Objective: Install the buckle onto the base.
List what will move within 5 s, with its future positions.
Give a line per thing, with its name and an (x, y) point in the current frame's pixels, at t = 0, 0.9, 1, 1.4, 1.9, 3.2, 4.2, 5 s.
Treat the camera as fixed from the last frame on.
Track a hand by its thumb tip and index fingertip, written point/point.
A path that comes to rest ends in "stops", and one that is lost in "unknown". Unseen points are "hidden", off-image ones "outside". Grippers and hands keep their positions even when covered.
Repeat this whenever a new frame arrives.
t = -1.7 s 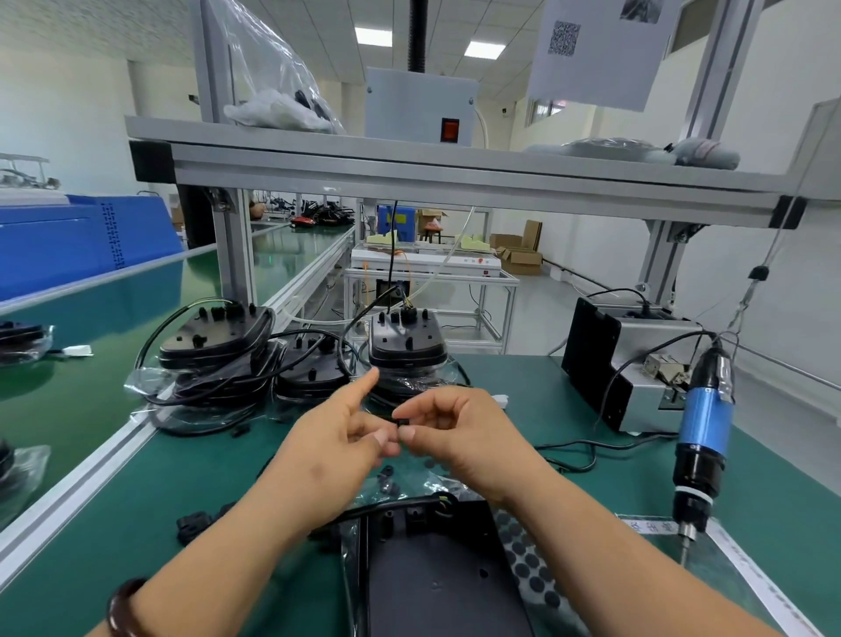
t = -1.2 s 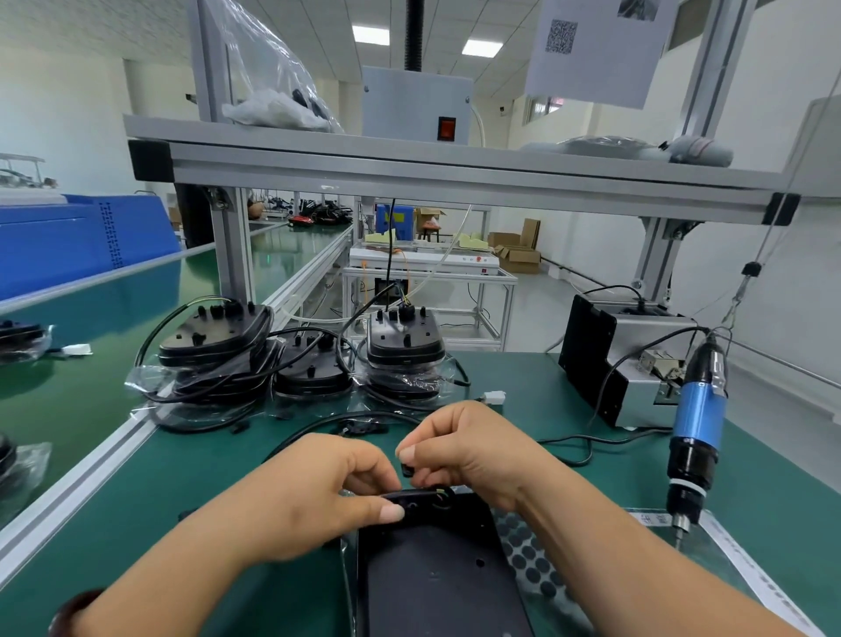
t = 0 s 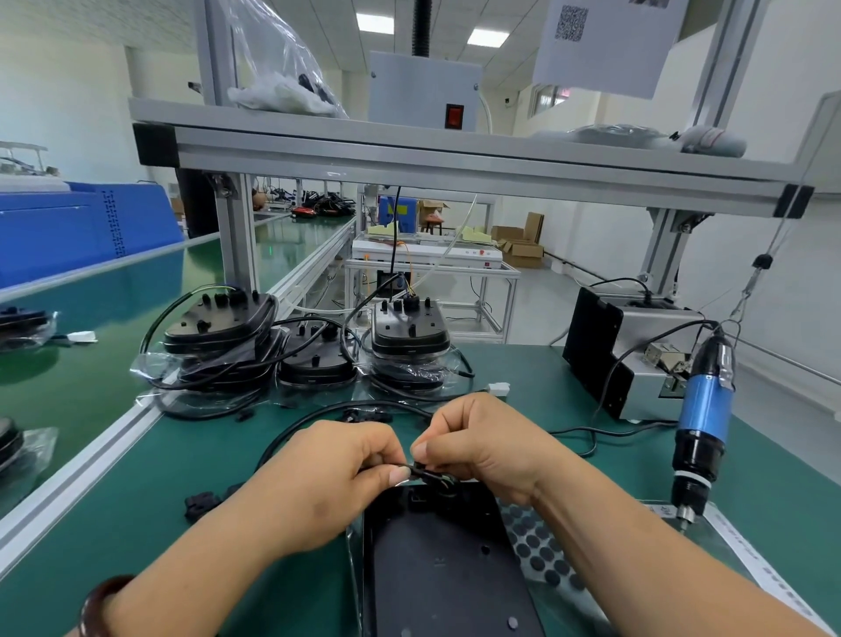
small black plastic buckle: (418, 468) (414, 470) (415, 470) (415, 469) (419, 488) (426, 489) (430, 483) (430, 482)
small black screw: hidden hidden hidden hidden hidden hidden (532, 434) (514, 415)
left hand: (412, 470)/(403, 484) (407, 469)/(406, 479) (409, 468)/(405, 478) (410, 464)/(410, 457) (409, 475)/(426, 467) (422, 499)/(453, 464) (436, 506)/(434, 468) (440, 496)/(442, 458)
right hand: (413, 458)/(426, 455) (409, 458)/(418, 460) (407, 460)/(416, 465) (412, 467)/(411, 459) (520, 376)/(525, 375) (485, 413)/(480, 407) (539, 433)/(535, 446) (516, 406)/(516, 420)

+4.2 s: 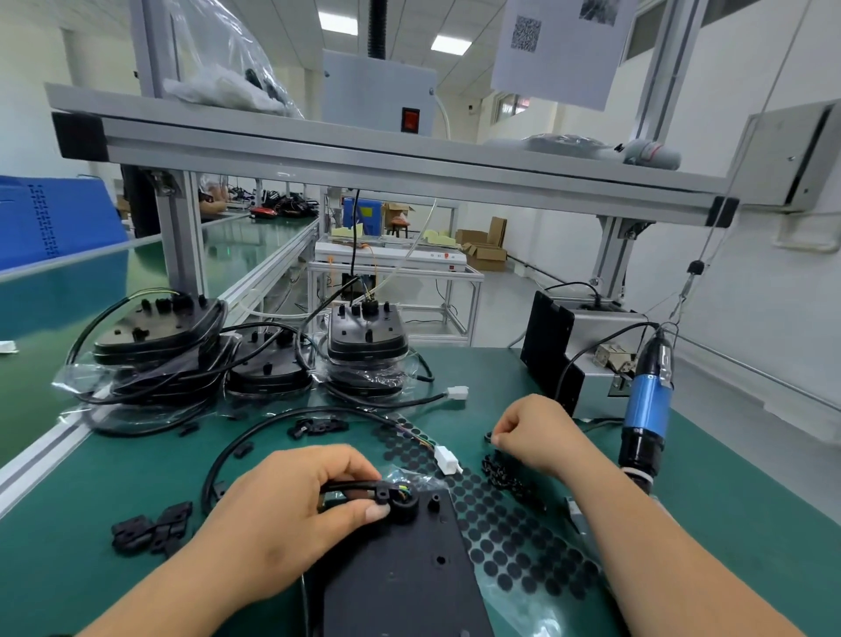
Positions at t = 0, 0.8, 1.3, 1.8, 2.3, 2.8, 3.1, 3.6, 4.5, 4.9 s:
black oval base with cable: (399, 582) (400, 588) (403, 589) (401, 591) (402, 591) (403, 593) (402, 592) (404, 592) (403, 610) (403, 605)
small black screw: (489, 437) (470, 419) (374, 473) (386, 480) (373, 488) (377, 489) (376, 488) (378, 486) (382, 482) (371, 485)
left hand: (387, 517)/(386, 478) (391, 507)/(393, 467) (386, 497)/(387, 463) (386, 492)/(381, 475) (366, 499)/(383, 483) (362, 458)/(360, 436) (370, 487)/(380, 455) (370, 488)/(372, 455) (385, 497)/(384, 461) (368, 494)/(375, 487)
right hand: (496, 436)/(491, 448) (472, 410)/(472, 424) (363, 453)/(369, 465) (376, 474)/(383, 478) (370, 489)/(376, 489) (370, 481)/(381, 486) (367, 478)/(381, 479) (371, 475)/(388, 490) (373, 484)/(371, 493) (373, 489)/(379, 496)

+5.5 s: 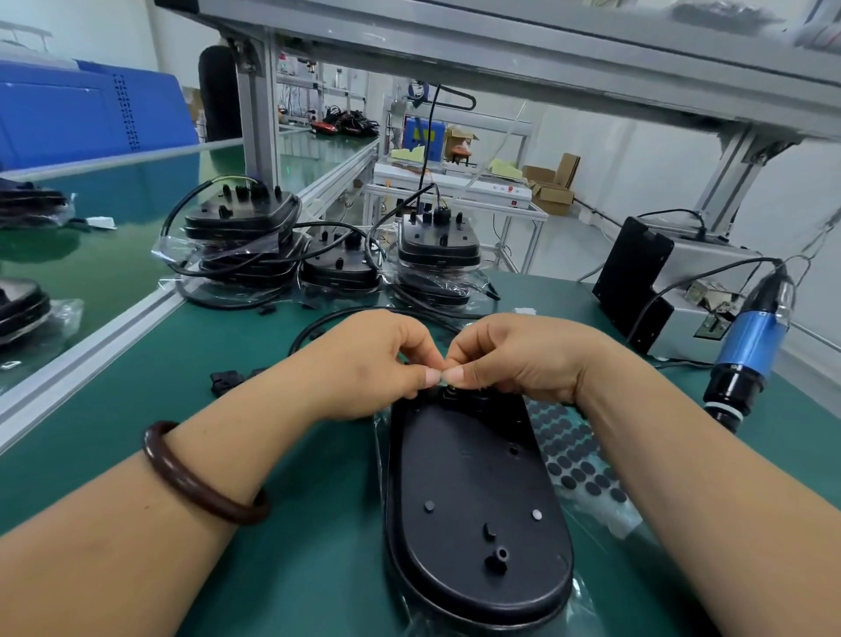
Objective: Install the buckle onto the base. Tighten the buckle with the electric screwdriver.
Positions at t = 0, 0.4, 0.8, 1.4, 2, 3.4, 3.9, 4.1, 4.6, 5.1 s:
small black plastic buckle: hidden hidden hidden (444, 387) hidden (458, 387) (467, 387) (467, 387) (460, 389) (458, 393)
black oval base with cable: (473, 486) (475, 484) (476, 487) (476, 487) (472, 476) (458, 473) (462, 469) (461, 469) (463, 472) (471, 479)
small black screw: (442, 380) (441, 381) (445, 381) (448, 384) (465, 383) hidden hidden hidden hidden (454, 390)
blue and black electric screwdriver: (749, 348) (749, 348) (749, 348) (749, 348) (749, 348) (749, 348) (749, 348) (753, 350) (785, 289) (598, 165)
left hand: (446, 374)/(443, 376) (440, 376)/(442, 379) (443, 372)/(444, 378) (443, 391)/(451, 383) (477, 398)/(506, 350) (461, 404)/(465, 391) (468, 413)/(470, 382) (464, 413)/(466, 387) (460, 409)/(473, 389) (467, 406)/(470, 382)
right hand: (443, 385)/(454, 385) (439, 384)/(456, 373) (453, 394)/(457, 395) (458, 387)/(463, 394) (476, 401)/(454, 392) (637, 294)/(639, 286) (806, 300)/(818, 315) (790, 302)/(741, 337) (822, 233)/(748, 261) (638, 96)/(560, 142)

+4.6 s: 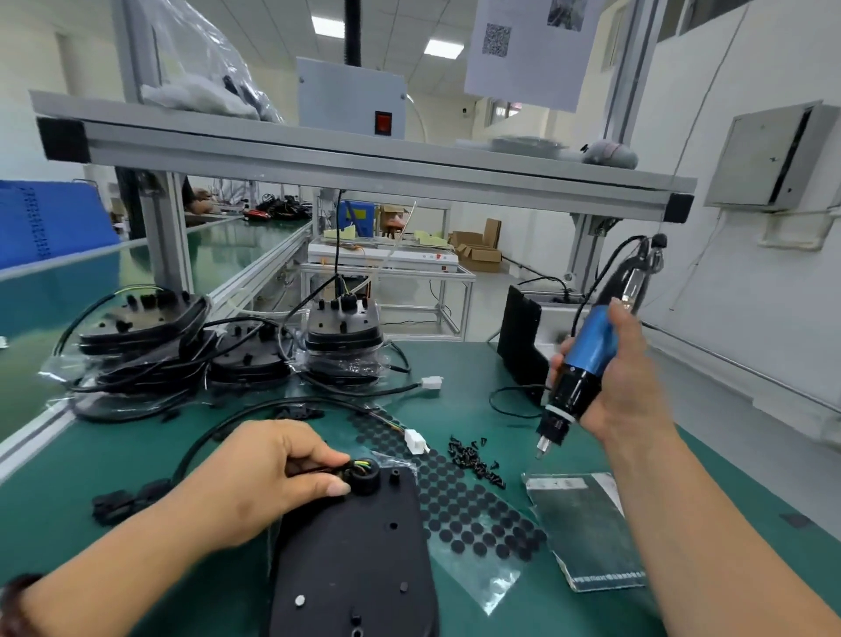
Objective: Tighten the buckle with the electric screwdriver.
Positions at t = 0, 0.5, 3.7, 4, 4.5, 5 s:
black oval base with cable: (352, 557) (378, 566) (388, 581) (381, 577) (375, 581) (368, 582)
blue and black electric screwdriver: (591, 348) (397, 287) (328, 307) stops
right hand: (608, 302)/(574, 324) (422, 234)/(386, 262) (370, 257)/(290, 295) (377, 259)/(288, 299) unknown

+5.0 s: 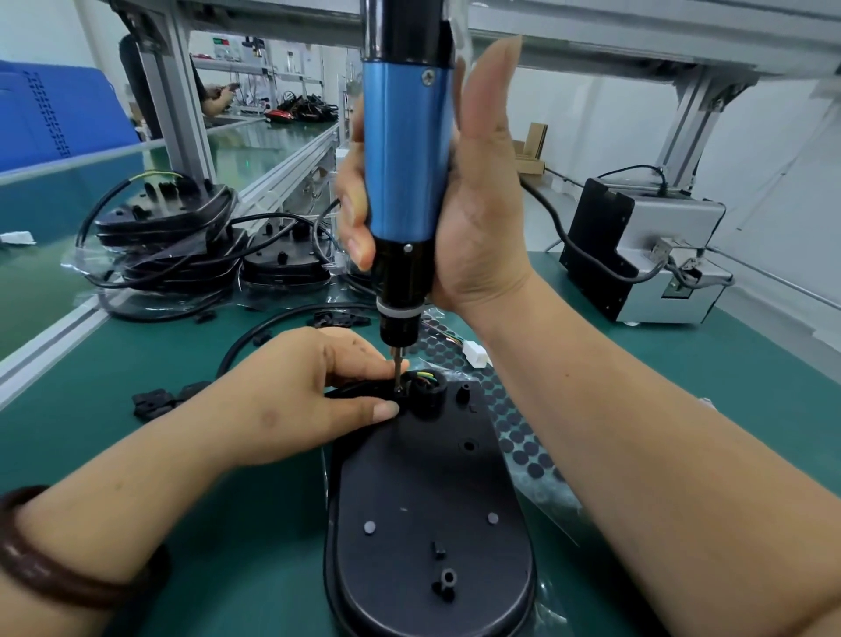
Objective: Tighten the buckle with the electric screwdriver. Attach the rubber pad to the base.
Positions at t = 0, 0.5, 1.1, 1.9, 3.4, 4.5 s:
black oval base with cable: (426, 493) (413, 462) (417, 448) (419, 452) stops
blue and black electric screwdriver: (406, 154) (549, 56) (610, 191) (702, 279) (725, 306) (725, 306)
clear sheet of black rubber pads: (515, 431) (515, 431) (515, 431) (515, 431) (410, 336) (422, 334)
left hand: (397, 410)/(428, 370) (416, 385)/(413, 381) (427, 390)/(416, 376) (423, 392)/(409, 383) (361, 294)/(374, 294) (404, 332)/(412, 324)
right hand: (470, 48)/(347, 145) outside/(500, 50) (707, 108)/(569, 184) (784, 211)/(650, 267) (439, 330)/(419, 321) (402, 342)/(426, 308)

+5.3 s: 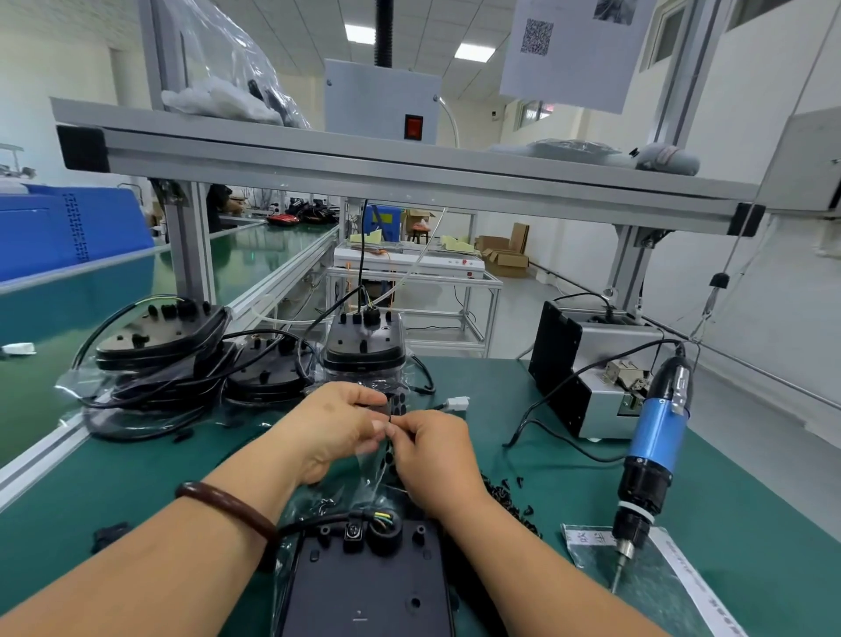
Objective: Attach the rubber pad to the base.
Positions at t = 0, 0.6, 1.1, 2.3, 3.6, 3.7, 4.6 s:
clear sheet of black rubber pads: (388, 460) (386, 468) (395, 465) (398, 481) (452, 586) stops
round black rubber pad: hidden (394, 415) (401, 425) (390, 407) (386, 400) (386, 406) (421, 584)
left hand: (381, 428)/(389, 404) (386, 429)/(385, 400) (372, 426)/(364, 399) (355, 432)/(376, 388) (307, 441)/(339, 384) (304, 450)/(338, 389) (359, 602)/(380, 545)
right hand: (388, 419)/(383, 431) (393, 419)/(386, 433) (400, 418)/(394, 434) (395, 407)/(381, 416) (382, 399)/(402, 415) (382, 405)/(406, 421) (421, 571)/(439, 603)

